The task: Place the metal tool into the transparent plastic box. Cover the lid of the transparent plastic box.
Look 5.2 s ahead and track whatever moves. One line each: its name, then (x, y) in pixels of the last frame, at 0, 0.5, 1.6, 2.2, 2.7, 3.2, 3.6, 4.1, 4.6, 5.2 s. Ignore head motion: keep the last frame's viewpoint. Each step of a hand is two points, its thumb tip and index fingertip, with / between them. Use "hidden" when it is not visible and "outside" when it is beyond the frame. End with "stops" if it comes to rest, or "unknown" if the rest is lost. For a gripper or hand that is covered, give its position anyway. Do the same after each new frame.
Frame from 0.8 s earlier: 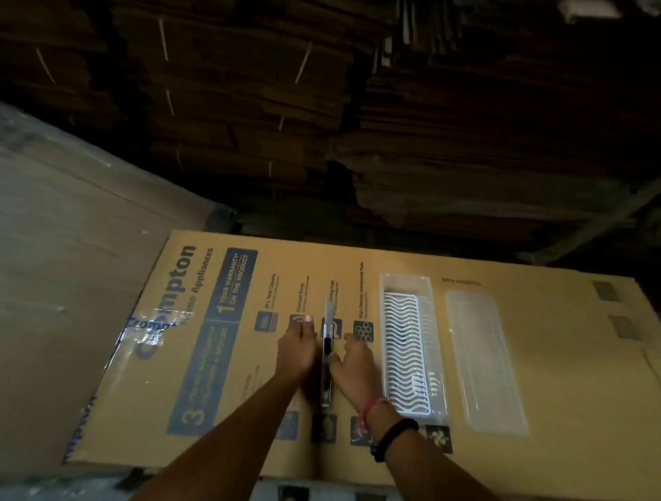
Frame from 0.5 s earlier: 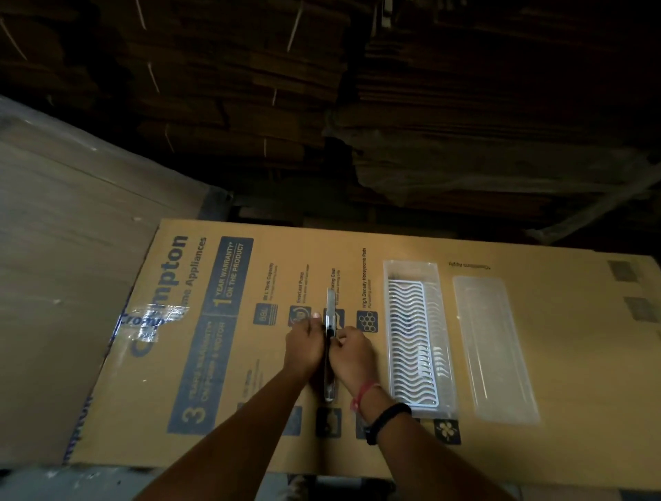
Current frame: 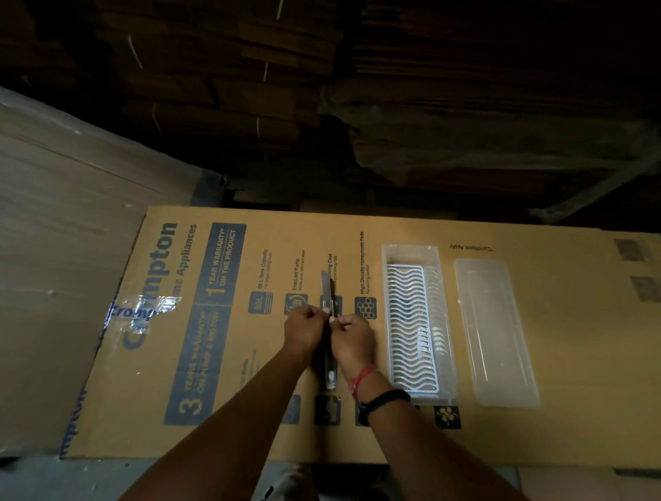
metal utility knife: (329, 331) (336, 317) (354, 319) (398, 314) (417, 327) (416, 321) (404, 319) stops
left hand: (326, 310)/(329, 321) (334, 297)/(338, 296) (357, 307)/(353, 298) (399, 304)/(410, 293) (419, 320)/(428, 306) (409, 313)/(407, 286) (397, 319)/(389, 291) (402, 312)/(396, 283) (408, 308)/(398, 278) (411, 306)/(402, 283)
right hand: (330, 319)/(331, 327) (338, 318)/(335, 326) (354, 327)/(351, 315) (403, 330)/(402, 317) (414, 343)/(419, 332) (425, 332)/(423, 333) (418, 321)/(416, 318) (423, 311)/(420, 310) (484, 325)/(502, 308) (471, 332)/(503, 309)

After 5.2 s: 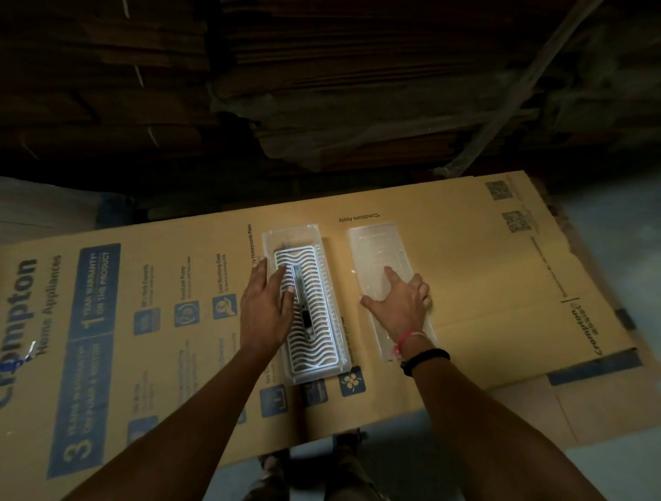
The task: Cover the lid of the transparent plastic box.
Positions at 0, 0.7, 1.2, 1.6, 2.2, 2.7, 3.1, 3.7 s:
transparent plastic lid: (390, 289) (308, 298) (305, 300) (304, 297) (304, 294) (306, 298) stops
left hand: (289, 285)/(281, 265) (269, 280)/(268, 267) (275, 283)/(273, 300) (275, 281)/(271, 295) (267, 282)/(274, 294) (266, 282)/(274, 296) (259, 223)/(265, 237) (259, 222)/(264, 237)
right hand: (361, 295)/(389, 267) (276, 303)/(311, 271) (271, 311)/(304, 276) (293, 301)/(324, 275) (325, 299)/(330, 315) (313, 215)/(315, 228) stops

